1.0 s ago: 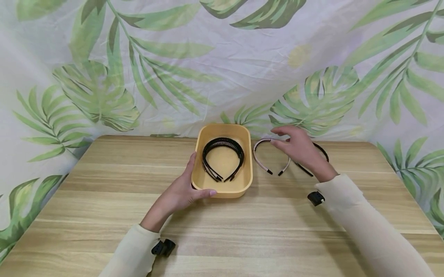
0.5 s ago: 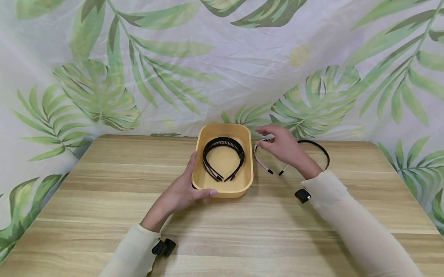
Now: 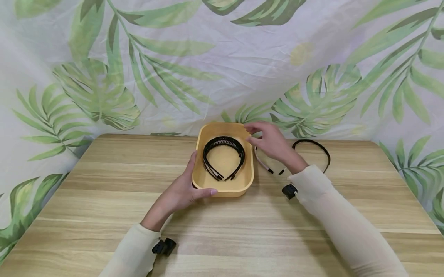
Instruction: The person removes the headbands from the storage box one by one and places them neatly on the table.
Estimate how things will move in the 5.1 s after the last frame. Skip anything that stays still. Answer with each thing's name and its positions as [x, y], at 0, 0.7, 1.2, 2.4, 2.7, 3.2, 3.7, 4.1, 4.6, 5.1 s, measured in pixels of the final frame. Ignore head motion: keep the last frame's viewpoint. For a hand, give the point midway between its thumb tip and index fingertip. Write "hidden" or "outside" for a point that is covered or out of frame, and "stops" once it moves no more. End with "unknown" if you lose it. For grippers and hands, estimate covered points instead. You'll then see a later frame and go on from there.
right hand: [237, 133] [227, 132] [223, 131] [219, 134] stops

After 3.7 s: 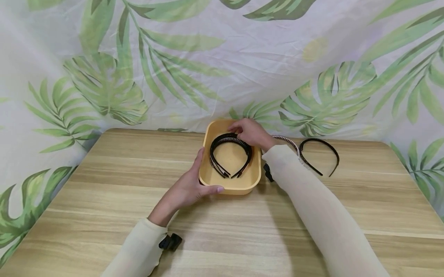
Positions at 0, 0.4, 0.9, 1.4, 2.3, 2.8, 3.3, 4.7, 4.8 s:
black toothed headband: [231, 154] [231, 153] [231, 152] [231, 151] [234, 152] [236, 152] [243, 152] [298, 153] [301, 153]
right hand: [226, 133] [225, 133] [226, 133] [226, 132] [228, 131] [230, 130] [238, 130] [290, 130] [292, 130]

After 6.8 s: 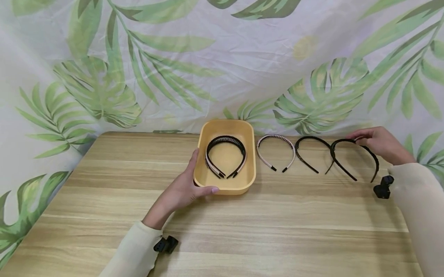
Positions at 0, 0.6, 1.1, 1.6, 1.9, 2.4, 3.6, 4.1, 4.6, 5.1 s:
right hand: [342, 139] [346, 139] [347, 139] [347, 139] [346, 139] [345, 139] [339, 137] [329, 135] [314, 137] [296, 138]

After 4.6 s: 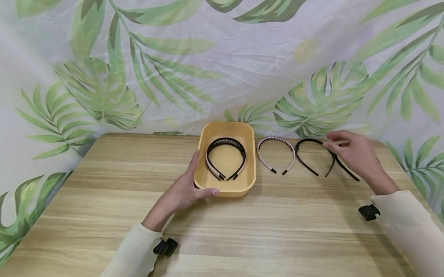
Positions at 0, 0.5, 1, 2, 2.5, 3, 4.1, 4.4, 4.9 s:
right hand: [314, 139] [297, 141] [277, 140] [247, 140] [235, 138] [227, 135] [221, 134] stops

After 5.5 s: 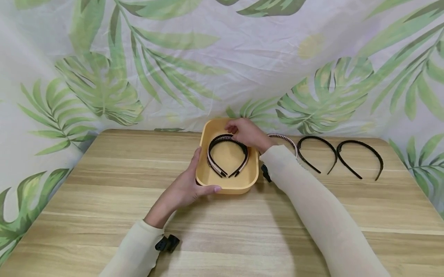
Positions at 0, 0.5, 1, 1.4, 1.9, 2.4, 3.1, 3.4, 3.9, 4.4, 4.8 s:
black toothed headband: [228, 154] [228, 154] [228, 153] [227, 152] [228, 152] [227, 152] [228, 152] [228, 152] [232, 146] [238, 143] [245, 145]
right hand: [221, 133] [223, 134] [223, 133] [223, 133] [222, 133] [222, 132] [222, 132] [223, 130] [227, 125] [235, 122] [242, 124]

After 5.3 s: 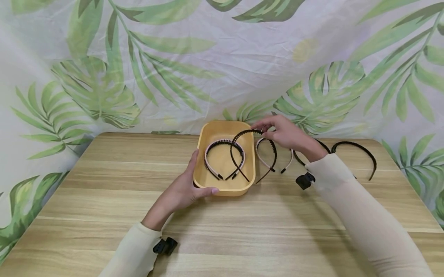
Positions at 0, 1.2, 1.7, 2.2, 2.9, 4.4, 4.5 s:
black toothed headband: [253, 155] [276, 176] [279, 182] [281, 189] [281, 195] stops
right hand: [249, 132] [268, 151] [271, 158] [273, 164] [272, 172] stops

